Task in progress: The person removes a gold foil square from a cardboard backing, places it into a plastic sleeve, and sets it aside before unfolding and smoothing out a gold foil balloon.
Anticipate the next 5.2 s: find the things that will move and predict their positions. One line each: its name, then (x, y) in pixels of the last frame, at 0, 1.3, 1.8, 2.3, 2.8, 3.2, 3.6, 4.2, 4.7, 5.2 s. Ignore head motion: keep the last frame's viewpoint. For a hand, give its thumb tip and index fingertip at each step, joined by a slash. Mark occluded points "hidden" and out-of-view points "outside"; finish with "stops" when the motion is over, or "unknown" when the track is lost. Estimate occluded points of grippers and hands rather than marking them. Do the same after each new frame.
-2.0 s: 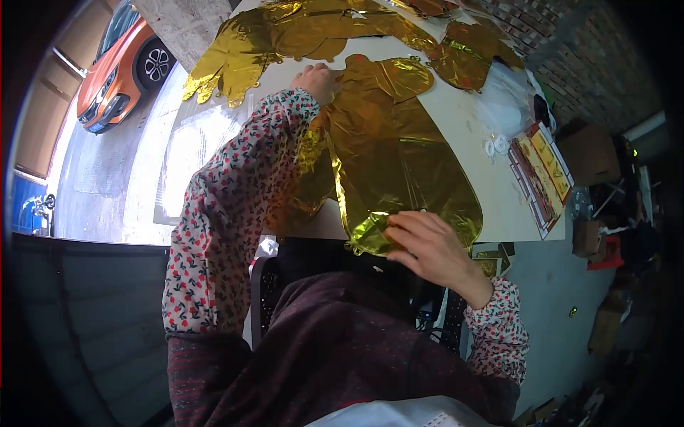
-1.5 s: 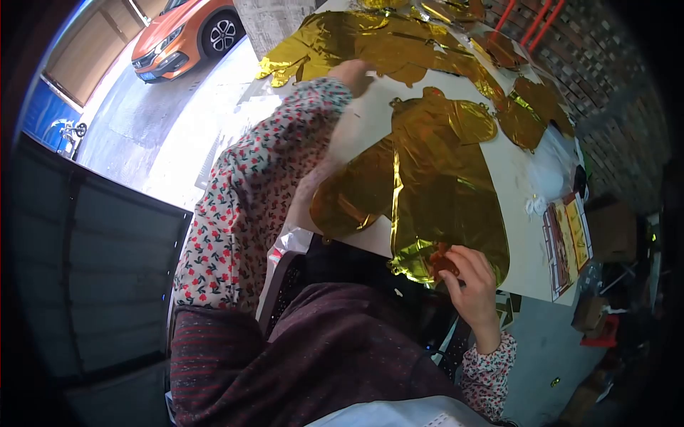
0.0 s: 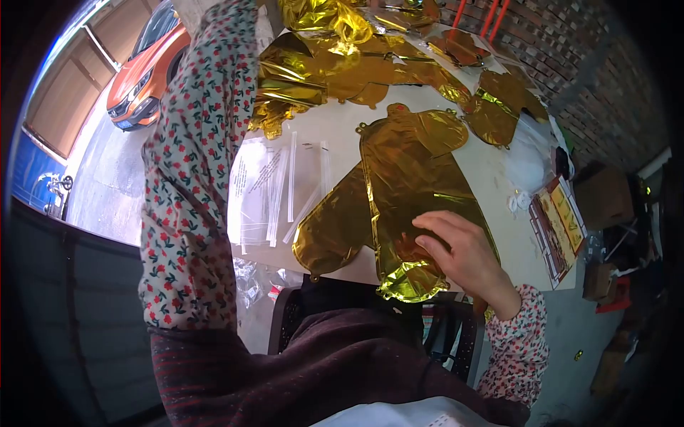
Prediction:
gold foil letter balloon: (404, 192) (404, 192) (404, 192) (404, 192) (404, 192) (404, 192) (404, 192) (349, 203) (342, 226) (321, 227)
gold foil letter balloon: (321, 19) (412, 74) (412, 189) (432, 187) (427, 199) (428, 201) (425, 194) (414, 190) (416, 214) (402, 216)
left hand: outside (305, 65)/(303, 56) (365, 158)/(369, 138) (407, 172)/(411, 140) (402, 164)/(412, 140) (407, 162)/(415, 140) (409, 156)/(414, 132) (340, 269)/(352, 232) (331, 270)/(349, 251) (325, 266)/(340, 249)
right hand: (420, 234)/(420, 213) (486, 102)/(473, 99) (441, 202)/(440, 216) (438, 237)/(433, 222) (448, 286)/(449, 287) (423, 278)/(414, 281) (420, 265)/(407, 278) (477, 286)/(482, 256) (451, 313)/(460, 274) (426, 278)/(418, 259)

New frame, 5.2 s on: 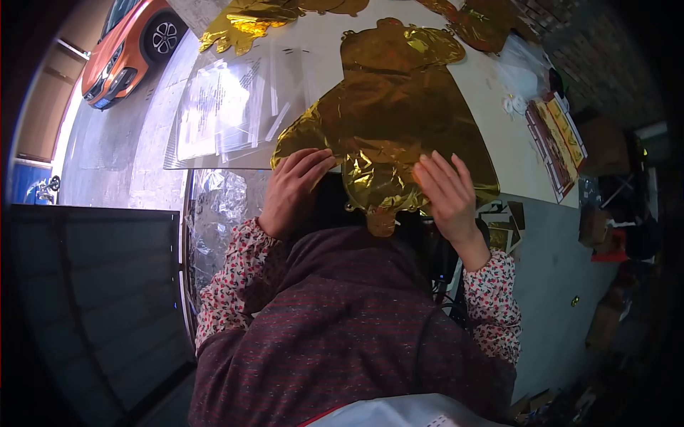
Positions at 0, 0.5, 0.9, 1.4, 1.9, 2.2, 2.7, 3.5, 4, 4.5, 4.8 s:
gold foil letter balloon: (308, 130) (306, 129) (320, 132) (315, 131) (313, 132) (315, 131) (320, 151) stops
gold foil letter balloon: (398, 117) (398, 112) (403, 112) (400, 106) (399, 109) (398, 101) (405, 113) (405, 111) (406, 108) (397, 105) (398, 110)
left hand: (318, 179)/(332, 159) (318, 180)/(333, 159) (314, 187)/(326, 167) (311, 183)/(320, 167) (314, 184)/(321, 169) (313, 183)/(319, 170) (350, 110)/(337, 89) (327, 50)/(320, 40) (343, 38)/(339, 29) (341, 42)/(338, 29) (345, 44)/(340, 30)
right hand: (428, 186)/(418, 164) (411, 184)/(400, 164) (432, 184)/(428, 166) (420, 182)/(408, 145) (387, 185)/(373, 161) (418, 164)/(412, 142) (404, 193)/(398, 177) (408, 197)/(396, 185) (424, 223)/(421, 174) (366, 33)/(364, 28) (361, 43)/(360, 39)

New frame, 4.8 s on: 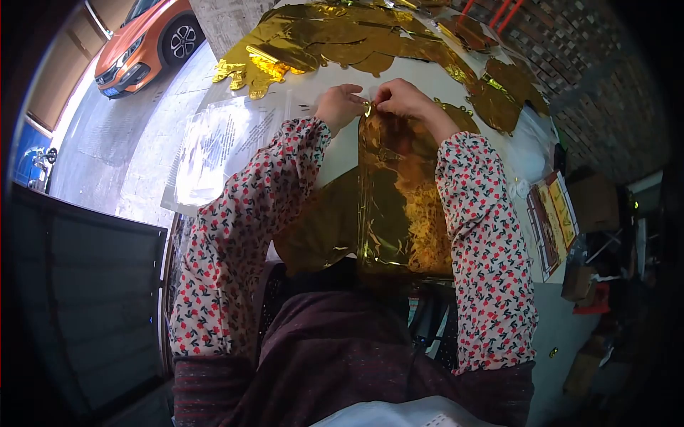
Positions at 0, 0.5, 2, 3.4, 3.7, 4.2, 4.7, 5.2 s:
gold foil letter balloon: (326, 222) (326, 222) (326, 222) (329, 198) (324, 188) (333, 176) stops
gold foil letter balloon: (404, 187) (402, 185) (400, 188) (424, 192) (422, 190) (422, 189) (421, 191) (416, 190)
left hand: (363, 110)/(360, 91) (363, 104)/(358, 88) (372, 108)/(367, 109) (323, 264)/(322, 217) (367, 271)/(361, 209) (382, 261)/(370, 199) (378, 258)/(370, 197) (342, 237)/(352, 207)
right hand: (379, 110)/(378, 104) (376, 106)/(374, 100) (376, 102)/(375, 97) (439, 122)/(442, 122) (428, 119)/(433, 117) (429, 113)/(434, 108) (424, 110)/(428, 104) (423, 110)/(427, 104)

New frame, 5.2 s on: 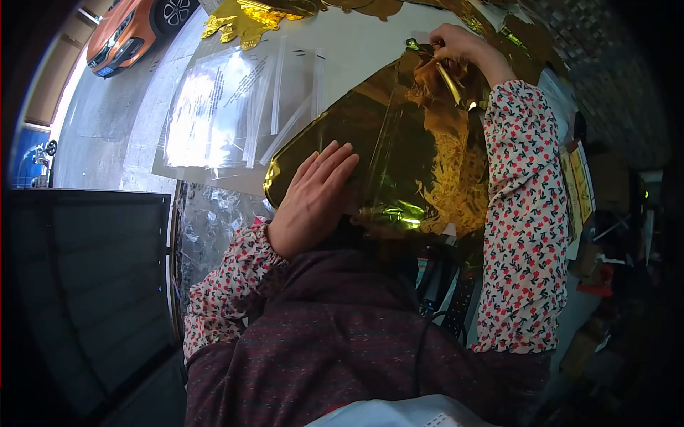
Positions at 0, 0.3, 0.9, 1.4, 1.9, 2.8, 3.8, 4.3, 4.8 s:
gold foil letter balloon: (331, 126) (331, 123) (332, 127) (332, 130) (328, 135) (326, 132) (350, 115) stops
right hand: (436, 56)/(440, 50) (436, 56)/(440, 51) (433, 58)/(438, 52) (434, 57)/(438, 52) (434, 57)/(438, 52) (413, 74)/(410, 62) (475, 201)/(468, 181) (472, 198)/(468, 174) (471, 115)/(472, 103)

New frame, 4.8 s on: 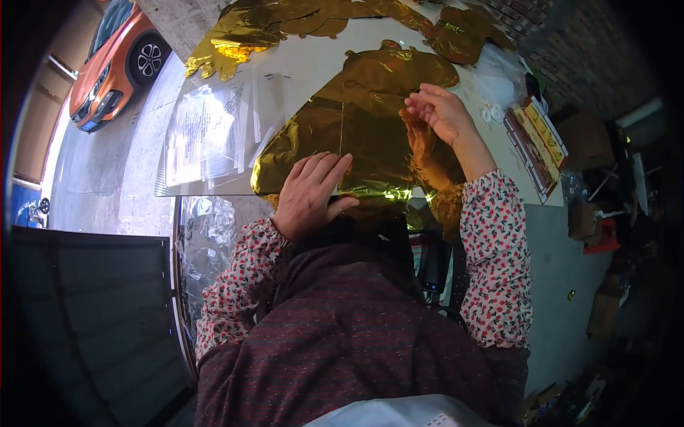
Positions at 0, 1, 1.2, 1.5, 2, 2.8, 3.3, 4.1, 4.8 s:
left hand: (354, 203)/(348, 155) (323, 155)/(328, 143) (328, 150)/(332, 140) (330, 151)/(339, 140) (331, 152)/(339, 141) (332, 152)/(335, 139) (325, 155)/(340, 133) (345, 161)/(351, 137) (347, 160)/(353, 138)
right hand: (417, 94)/(419, 86) (441, 168)/(439, 157) (439, 174)/(439, 163) (437, 174)/(435, 162) (430, 173)/(422, 160) (429, 184)/(420, 172) (450, 176)/(446, 167) (470, 208)/(459, 205) (378, 204)/(388, 201)

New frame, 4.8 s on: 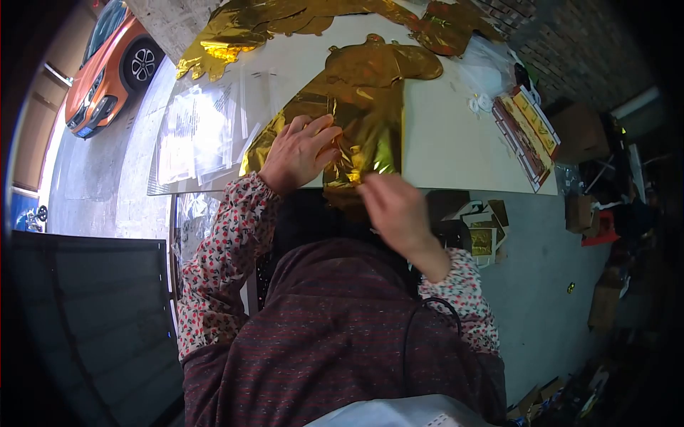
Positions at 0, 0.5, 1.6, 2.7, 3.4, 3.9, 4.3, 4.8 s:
left hand: (332, 152)/(338, 130) (328, 150)/(340, 120) (316, 151)/(345, 137) stops
right hand: (362, 192)/(372, 189) (383, 158)/(394, 128) (391, 68)/(409, 64) (395, 56)/(403, 55) (398, 51)/(421, 33) (386, 66)/(397, 57) (382, 66)/(391, 47) (382, 59)/(384, 45)

